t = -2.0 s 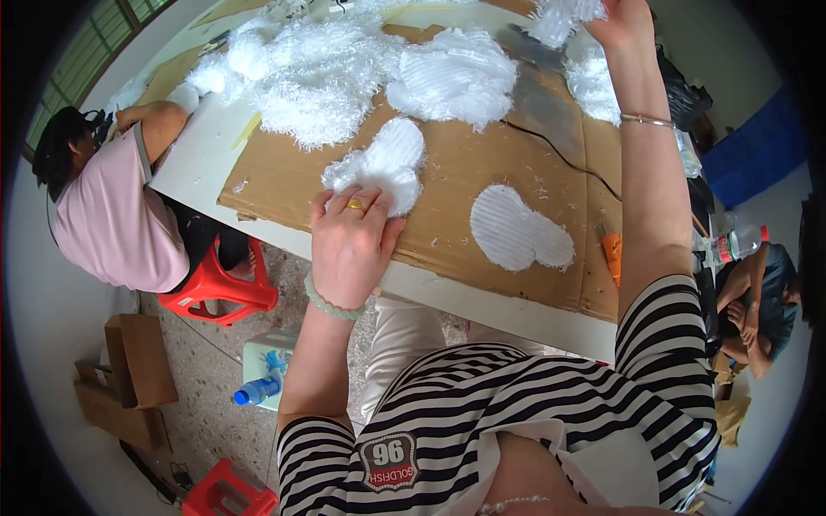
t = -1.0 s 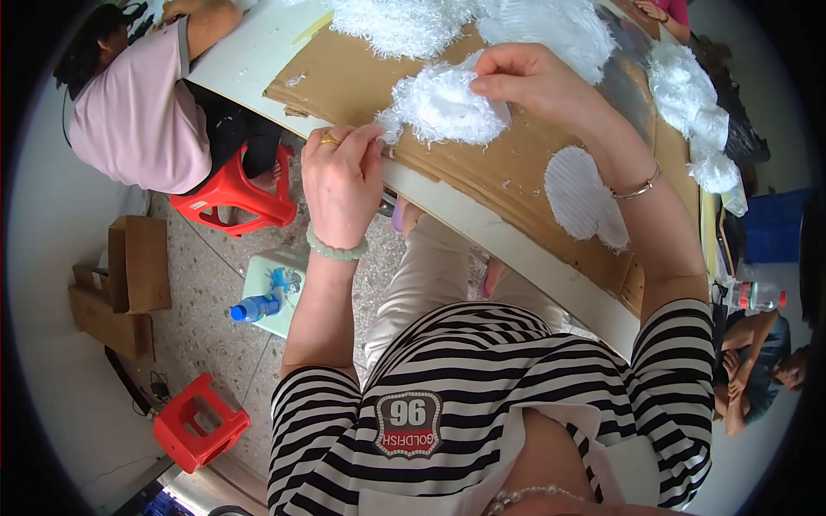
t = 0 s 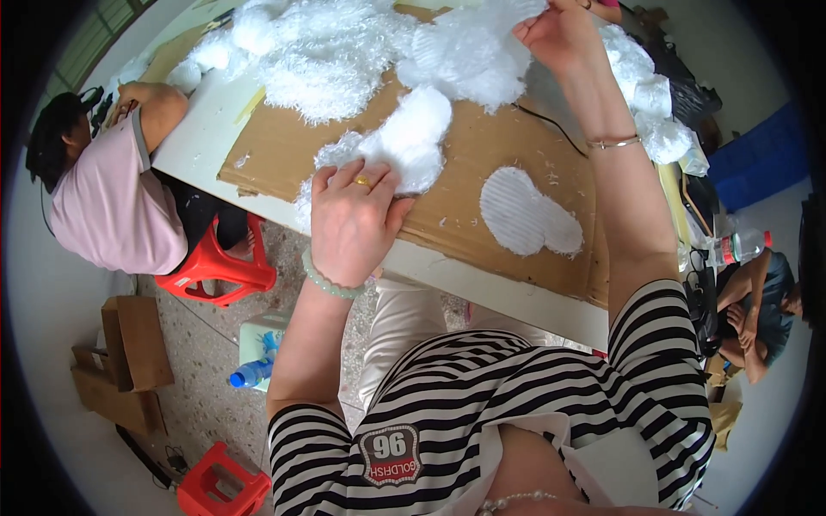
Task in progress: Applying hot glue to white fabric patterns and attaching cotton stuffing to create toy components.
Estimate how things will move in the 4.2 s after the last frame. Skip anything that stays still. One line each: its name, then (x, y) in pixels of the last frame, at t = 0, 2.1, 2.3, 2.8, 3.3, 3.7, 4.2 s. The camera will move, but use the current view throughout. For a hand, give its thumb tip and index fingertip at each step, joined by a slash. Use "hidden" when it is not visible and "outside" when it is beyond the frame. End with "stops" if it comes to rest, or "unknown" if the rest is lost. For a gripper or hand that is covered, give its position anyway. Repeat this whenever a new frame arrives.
fluffy white fabric piece: (478, 52) (426, 93) (454, 82) (526, 112) (558, 83) (562, 135) (558, 109)
left hand: (402, 200)/(394, 176) (363, 114)/(370, 81) (367, 104)/(376, 68) (503, 114)/(505, 98) (485, 120)/(496, 88) (528, 150)/(529, 130) (561, 143)/(556, 141)
right hand: outside (431, 61)/(428, 65) (473, 56)/(466, 54) (532, 80)/(523, 75) (584, 60)/(571, 61) (568, 104)/(576, 110) (562, 89)/(570, 93)

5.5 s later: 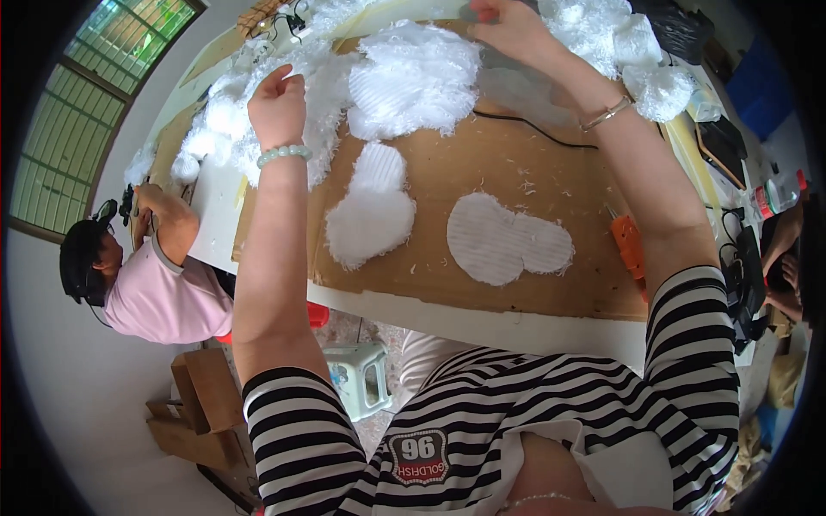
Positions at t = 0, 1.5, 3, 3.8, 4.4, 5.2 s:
white fabric cutout: hidden (370, 203) (371, 220) (371, 215) (364, 197) (376, 207)
left hand: (298, 79)/(290, 71) (383, 251)/(375, 238) (378, 256)/(370, 252) (346, 232)/(342, 235) (376, 240)/(363, 229) (395, 253)/(384, 235)
right hand: (471, 35)/(471, 22) (364, 152)/(367, 160) (363, 208)/(372, 193) (377, 205)/(379, 203) (379, 170)/(373, 176) (395, 18)/(401, 19)

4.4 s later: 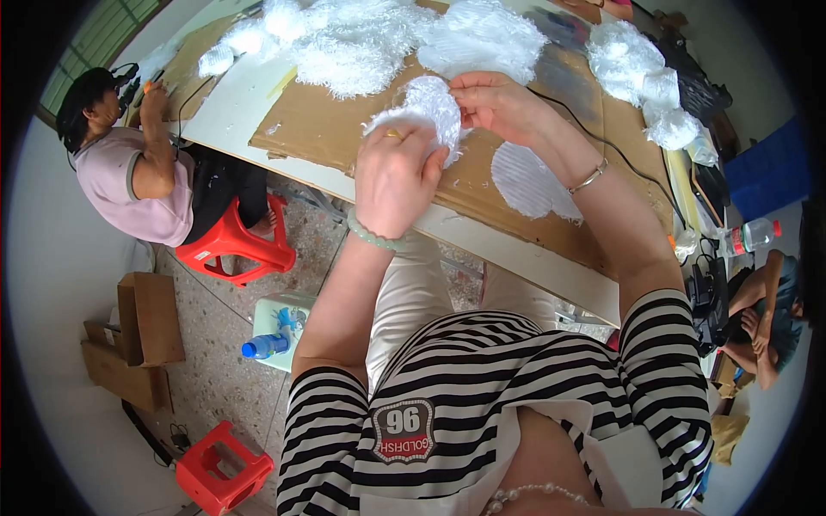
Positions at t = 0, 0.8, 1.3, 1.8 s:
left hand: (429, 150)/(422, 134) (434, 173)/(431, 152) (369, 153)/(364, 158) (386, 158)/(377, 154)
right hand: (453, 92)/(441, 97) outside (427, 87)/(431, 78) (420, 123)/(421, 127)

